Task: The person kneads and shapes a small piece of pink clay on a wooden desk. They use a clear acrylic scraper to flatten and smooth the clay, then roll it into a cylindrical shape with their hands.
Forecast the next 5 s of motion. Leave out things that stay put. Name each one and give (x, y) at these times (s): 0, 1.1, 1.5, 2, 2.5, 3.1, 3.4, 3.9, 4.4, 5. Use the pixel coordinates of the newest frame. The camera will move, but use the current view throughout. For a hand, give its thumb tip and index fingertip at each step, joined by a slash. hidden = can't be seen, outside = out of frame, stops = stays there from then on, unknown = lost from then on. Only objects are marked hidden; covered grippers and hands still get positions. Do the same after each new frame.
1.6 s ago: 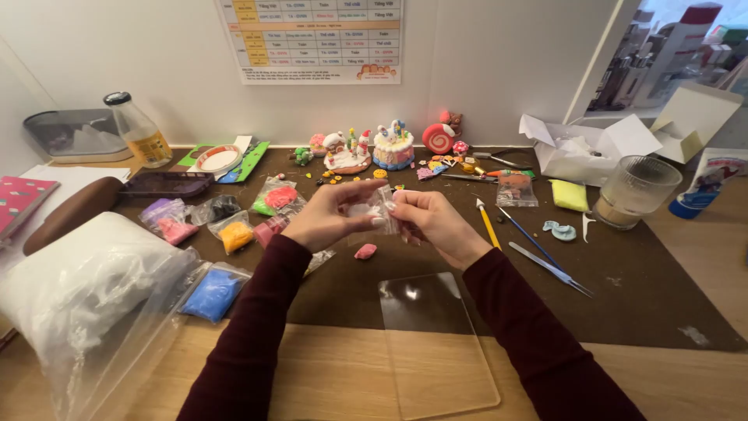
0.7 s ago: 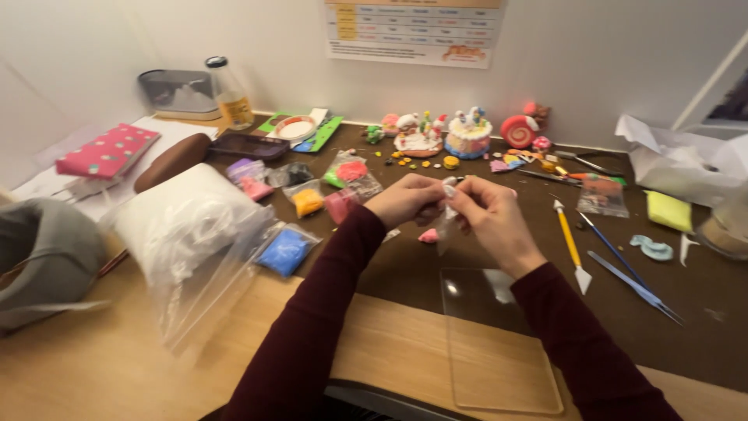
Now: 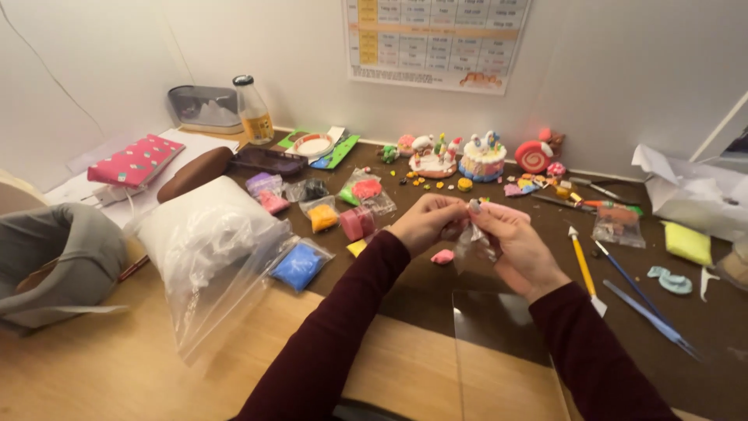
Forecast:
small clear bag of white clay: (472, 234) (465, 232) (477, 227) (474, 203) (467, 206) (481, 213) (475, 207) (473, 210) (459, 201) (455, 203)
left hand: (471, 210)/(469, 225) (461, 212)/(455, 226) (472, 221)/(457, 238) (464, 185)/(461, 196) (459, 186)/(455, 203) (477, 204)/(473, 221) (467, 187)/(470, 206) (467, 193)/(472, 202) (444, 179)/(448, 187) (441, 181)/(442, 196)
right hand: (464, 205)/(469, 226) (473, 227)/(480, 220) (487, 226)/(473, 246) (486, 213)/(474, 201) (470, 225)/(468, 227) (486, 226)/(489, 229) (482, 219)/(478, 222) (471, 223)/(480, 223) (490, 215)/(489, 212) (513, 200)/(513, 194)

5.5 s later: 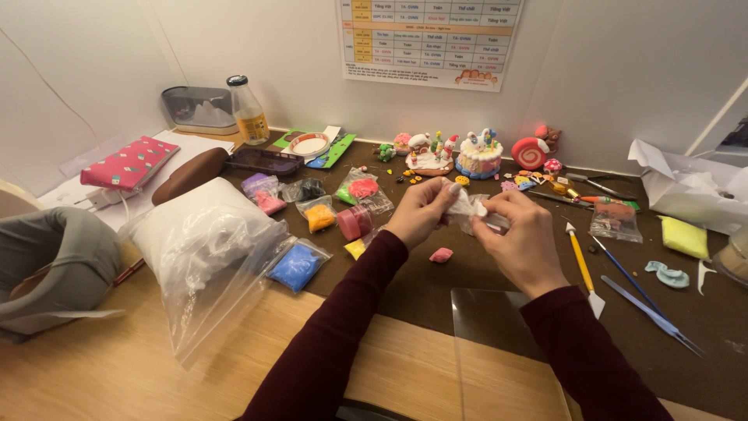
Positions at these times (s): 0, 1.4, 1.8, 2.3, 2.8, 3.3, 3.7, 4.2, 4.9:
small clear bag of white clay: (465, 207) (450, 197) (458, 202) (462, 214) (463, 213) (467, 211) (417, 186) (440, 195) (451, 217)
left hand: (457, 186)/(462, 198) (436, 175)/(440, 190) (445, 183)/(451, 194) (466, 196)/(466, 216) (460, 194)/(464, 218) (463, 195)/(468, 208) (408, 170)/(415, 184) (426, 182)/(430, 189) (450, 198)/(456, 198)
right hand: (470, 217)/(475, 209) (483, 212)/(475, 197) (482, 216)/(477, 205) (467, 223)/(471, 218) (469, 222)/(470, 211) (479, 216)/(481, 218) (463, 230)/(459, 223) (462, 219)/(459, 219) (475, 214)/(470, 206)

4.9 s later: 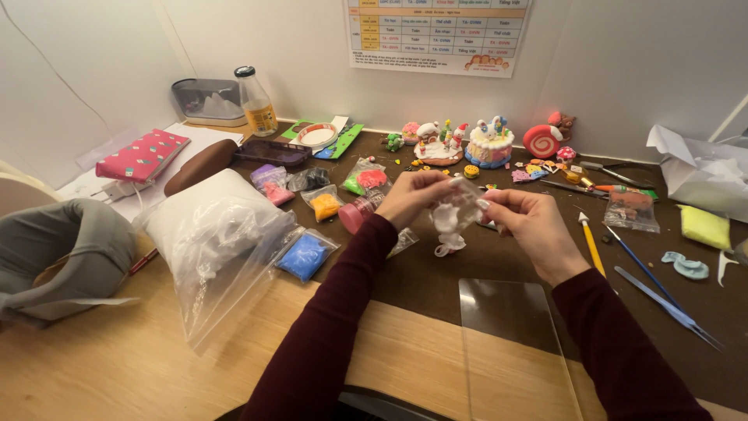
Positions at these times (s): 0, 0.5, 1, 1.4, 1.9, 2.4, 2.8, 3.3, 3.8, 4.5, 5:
small clear bag of white clay: (457, 208) (458, 211) (461, 217) (466, 221) (460, 217) (461, 218) (449, 204) (424, 200) (401, 196) stops
small piece of pink clay: (450, 249) (450, 249) (450, 249) (450, 249) (450, 249) (450, 249) (450, 249) (450, 240) (517, 225) (516, 228) (511, 219)
left hand: (456, 188)/(463, 188) (462, 183)/(464, 187) (471, 190)/(470, 194) (471, 196)/(472, 199) (466, 184)/(466, 193) (477, 185)/(479, 197) (458, 181)/(458, 188) (427, 175)/(419, 155) (508, 212)/(518, 223) (519, 222)/(521, 221) (507, 214)/(503, 213)
right hand: (482, 205)/(477, 197) (479, 207)/(477, 205) (471, 204)/(470, 202) (472, 206)/(472, 208) (471, 201)/(472, 214) (467, 199)/(477, 220) (472, 200)/(472, 218) (453, 246)/(447, 223) (529, 221)/(521, 219) (509, 231)/(506, 217) (506, 228)/(507, 213)

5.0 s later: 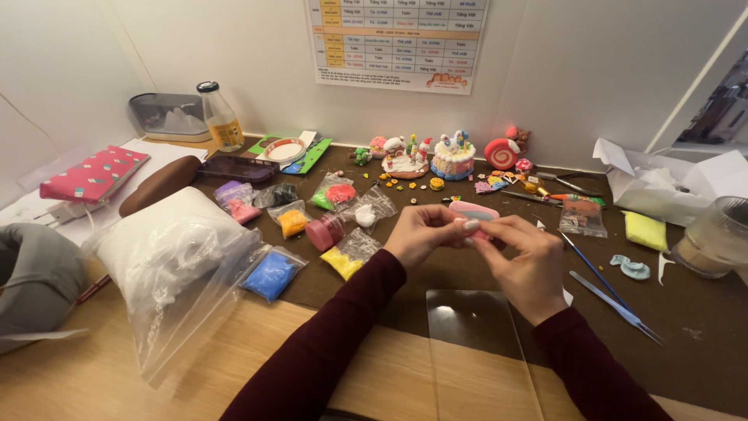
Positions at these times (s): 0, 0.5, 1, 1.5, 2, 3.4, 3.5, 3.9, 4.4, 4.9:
small piece of pink clay: (475, 230) (468, 209) (486, 210) (490, 231) (479, 219) (484, 225) (489, 225) (480, 232) (480, 210) (483, 232)
left hand: (472, 225)/(469, 224) (439, 195)/(438, 191) (415, 182)/(418, 184) (482, 222)/(481, 217) (465, 210)/(467, 202) (478, 219)/(479, 205) (476, 218)/(480, 203) (486, 222)/(484, 213) (437, 194)/(436, 191) (462, 208)/(460, 212)
right hand: (471, 239)/(471, 225) (503, 221)/(503, 210) (552, 203)/(563, 195) (481, 242)/(488, 202) (496, 223)/(496, 212) (484, 242)/(480, 214) (484, 242)/(483, 211) (486, 237)/(481, 230) (517, 220)/(515, 217) (500, 228)/(501, 227)

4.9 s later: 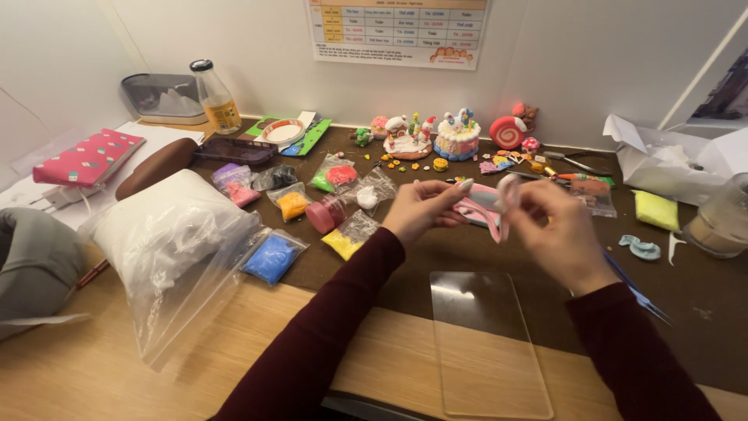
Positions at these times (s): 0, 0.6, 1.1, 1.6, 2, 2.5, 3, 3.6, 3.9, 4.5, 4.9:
small piece of pink clay: (489, 213) (487, 211) (489, 185) (505, 213) (488, 209) (492, 199) (489, 215) (481, 216) (482, 206) (493, 217) (489, 216)
left hand: (467, 189)/(465, 194) (473, 204)/(472, 199) (439, 173)/(439, 169) (500, 209)/(491, 206) (494, 202)/(485, 191) (481, 195)/(481, 178) (487, 219)/(484, 206) (478, 216)/(472, 208) (465, 204)/(459, 194) (469, 209)/(473, 203) (477, 212)/(476, 201)
right hand: (506, 209)/(508, 208) (494, 207)/(484, 194) (534, 192)/(532, 183) (498, 218)/(495, 198) (492, 229)/(485, 180) (509, 208)/(501, 192) (491, 223)/(485, 208) (486, 219)/(482, 216) (517, 207)/(512, 196) (505, 219)/(488, 206) (499, 216)/(495, 205)

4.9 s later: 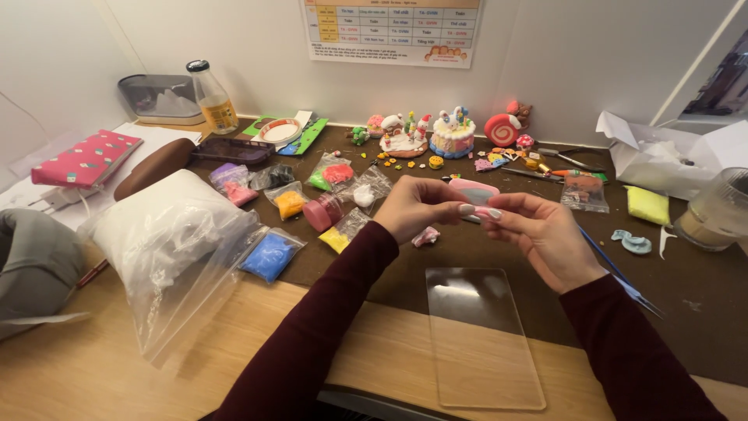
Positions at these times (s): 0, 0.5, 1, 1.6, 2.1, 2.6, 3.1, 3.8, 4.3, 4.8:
small piece of pink clay: (482, 214) (469, 246) (469, 246) (466, 248) (476, 236) (494, 326) (467, 343) (422, 366) (419, 352) (427, 372)
clear acrylic scraper sheet: (479, 334) (479, 334) (479, 334) (479, 334) (479, 334) (479, 334) (479, 334) (502, 378) (438, 375) (458, 402)
left hand: (469, 210)/(469, 200) (451, 221)/(452, 211) (474, 219)/(465, 204) (432, 222)/(437, 212) (449, 218)/(456, 203) (504, 337)/(506, 315) (459, 353)/(462, 338) (374, 353)/(396, 315) (298, 390)/(321, 376) (327, 387)/(349, 377)
right hand: (492, 214)/(488, 203) (480, 233)/(479, 217) (469, 226)/(465, 219) (480, 243)/(475, 240) (479, 252)/(466, 227) (508, 325)/(493, 311) (467, 348)/(474, 313) outside/(497, 404) outside/(425, 407) outside

